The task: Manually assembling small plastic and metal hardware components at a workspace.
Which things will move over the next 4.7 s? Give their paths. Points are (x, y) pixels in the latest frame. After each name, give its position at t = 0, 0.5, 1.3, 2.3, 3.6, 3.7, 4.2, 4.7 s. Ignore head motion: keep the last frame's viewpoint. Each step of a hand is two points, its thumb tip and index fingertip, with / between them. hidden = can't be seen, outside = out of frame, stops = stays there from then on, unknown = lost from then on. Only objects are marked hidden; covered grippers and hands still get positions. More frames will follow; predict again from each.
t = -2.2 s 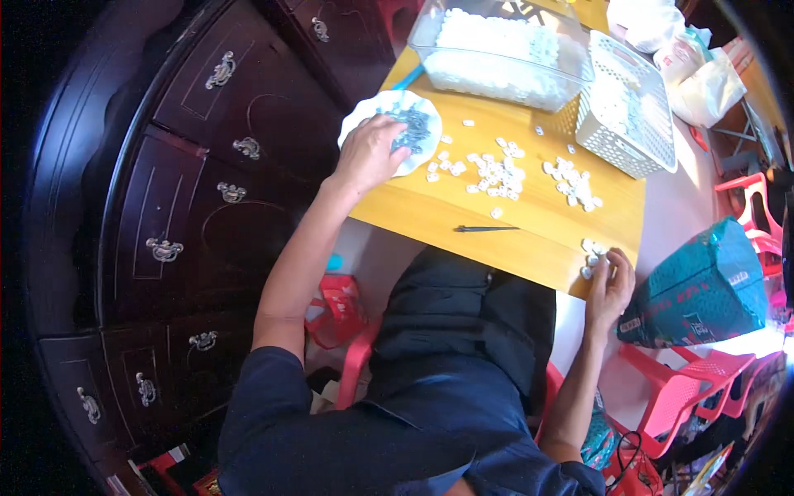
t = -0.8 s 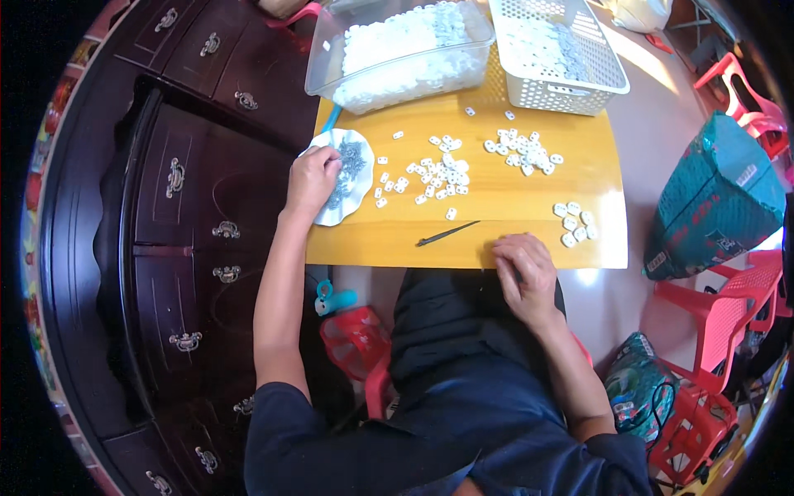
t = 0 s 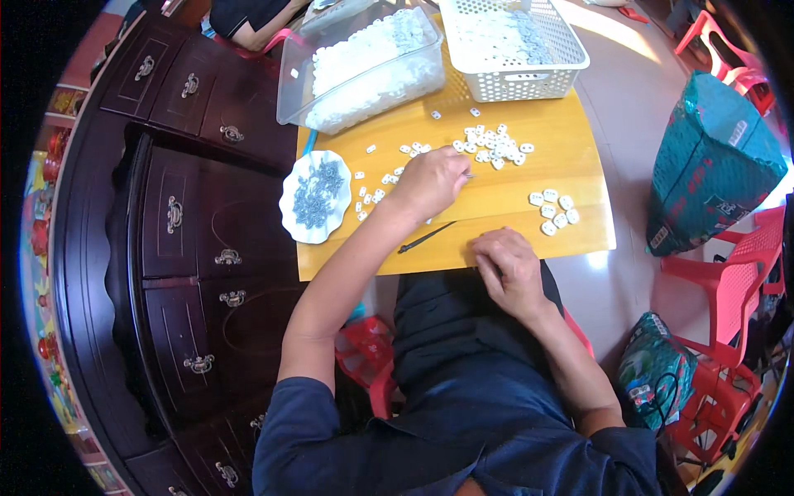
left hand: (465, 177)/(463, 174) (453, 167)/(452, 161) (330, 196)/(328, 188) (438, 198)/(433, 193) (452, 256)/(453, 253) (449, 269)/(451, 264) (450, 276)/(452, 269) (444, 285)/(444, 279)
right hand: (482, 256)/(481, 250) (481, 256)/(481, 250) (482, 257)/(482, 251) (484, 256)/(483, 251) outside outside unknown

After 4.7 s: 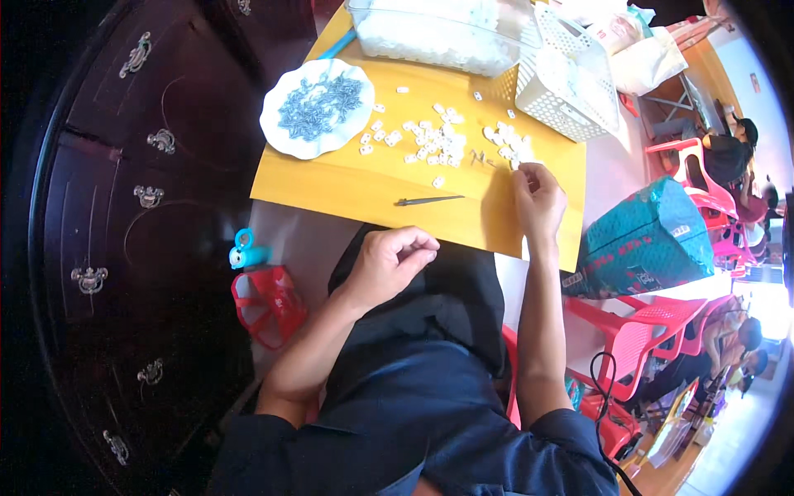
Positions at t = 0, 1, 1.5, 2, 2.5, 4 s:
white oval plastic base: (516, 165) (504, 213) (491, 228) (490, 227) stops
left hand: (430, 254)/(431, 248) (467, 236)/(466, 235) (484, 225)/(485, 221) (485, 217)/(488, 210) (484, 217)/(488, 206) (448, 141)/(449, 132)
right hand: (520, 173)/(523, 170) (507, 216)/(503, 213) (498, 231)/(492, 224) (495, 231)/(495, 220) (493, 229)/(499, 219) (498, 225)/(506, 221)

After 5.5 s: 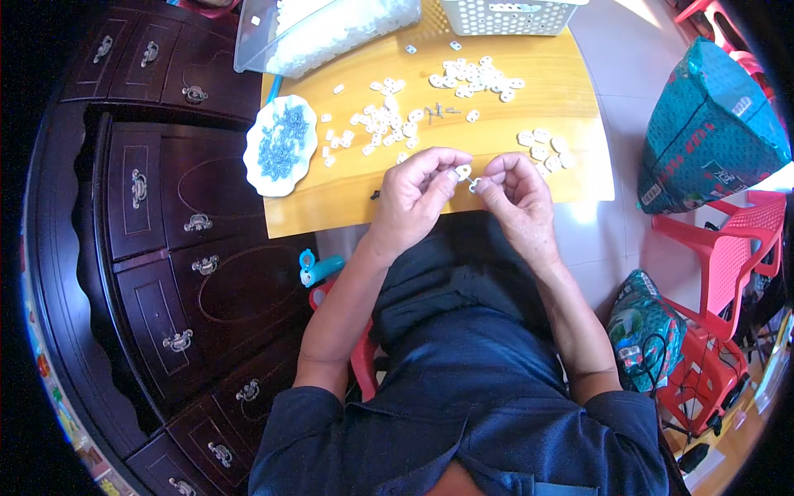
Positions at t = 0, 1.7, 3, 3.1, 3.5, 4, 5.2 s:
white oval plastic base: (475, 185) (481, 180) (488, 176) (488, 177) (506, 158) hidden hidden
white plastic two-hole cover: (463, 172) (479, 179) (487, 176) (487, 175) (506, 158) hidden hidden
left hand: (453, 173)/(465, 161) (484, 187)/(493, 154) (493, 184)/(493, 164) (490, 185)/(489, 166) (501, 168)/(501, 153) (430, 124)/(423, 122) (357, 144)/(361, 136)
right hand: (480, 183)/(487, 172) (490, 173)/(492, 163) (502, 168)/(505, 165) (502, 168)/(505, 165) (527, 163)/(533, 153) (504, 169)/(508, 162) (425, 131)/(424, 121)

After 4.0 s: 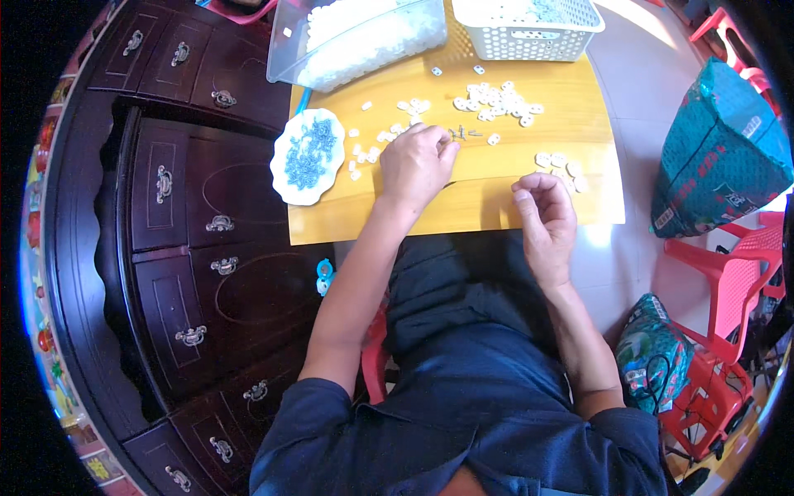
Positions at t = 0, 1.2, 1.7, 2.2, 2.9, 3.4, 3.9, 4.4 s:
white oval plastic base: hidden hidden hidden (447, 153) (469, 176) (485, 171) hidden hidden
left hand: (452, 145)/(446, 143) (383, 161)/(387, 153) (386, 154)/(391, 148) (415, 164)/(411, 157) (429, 172)/(427, 164) (441, 155)/(439, 152) (444, 161)/(438, 160) (460, 193)/(455, 190)
right hand: (521, 191)/(524, 185) (447, 152)/(446, 143) (440, 144)/(440, 137) (450, 146)/(450, 150) (478, 167)/(470, 174) (486, 170)/(476, 179) (486, 165)/(481, 173) (475, 187)/(474, 198)

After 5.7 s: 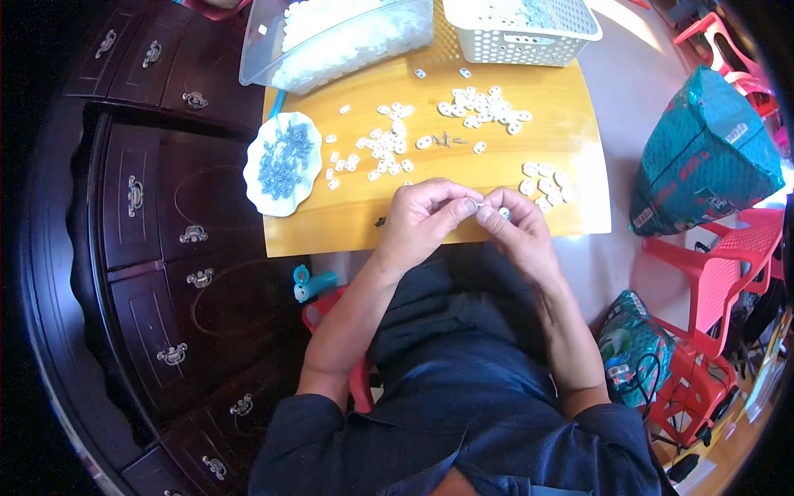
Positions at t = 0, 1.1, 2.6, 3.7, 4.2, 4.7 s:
white oval plastic base: (479, 205) (477, 203) (509, 182) (491, 191) (481, 197) (479, 199)
white plastic two-hole cover: (504, 213) (509, 211) (501, 203) (450, 186) (457, 194) (462, 197)
left hand: (472, 205)/(478, 200) (463, 203)/(473, 177) (499, 212)/(502, 192) (449, 188)/(456, 173) (452, 198)/(454, 181) (454, 201)/(460, 185)
right hand: (480, 210)/(479, 215) (482, 204)/(478, 210) (519, 182)/(501, 184) (498, 193)/(491, 194) (486, 200)/(482, 204) (483, 202)/(480, 207)

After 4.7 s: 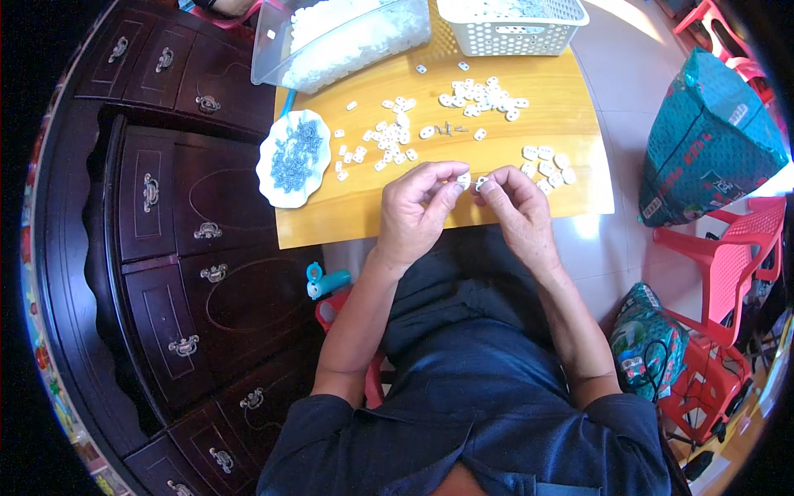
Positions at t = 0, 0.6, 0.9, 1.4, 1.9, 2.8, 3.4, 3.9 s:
white oval plastic base: (481, 184) (474, 185) (475, 187) (479, 189) (477, 187) (489, 184) (529, 166) hidden
white plastic two-hole cover: (464, 181) (471, 184) (475, 187) (479, 189) (477, 187) (489, 184) (529, 166) hidden
white oval two-hole plastic piece: (427, 131) (427, 131) (427, 131) (427, 131) (427, 131) (427, 131) (430, 132) (485, 183)
left hand: (456, 185)/(461, 170) (465, 186)/(473, 174) (475, 199)/(480, 168) (485, 201)/(486, 170) (485, 200)/(482, 175) (476, 198)/(471, 168) (432, 138)/(425, 131) (484, 188)/(480, 178)
right hand: (484, 186)/(483, 192) (480, 188)/(472, 193) (483, 186)/(475, 194) (495, 179)/(478, 186) (491, 179)/(476, 188) (497, 183)/(490, 189) (530, 174)/(538, 176) (498, 180)/(495, 178)

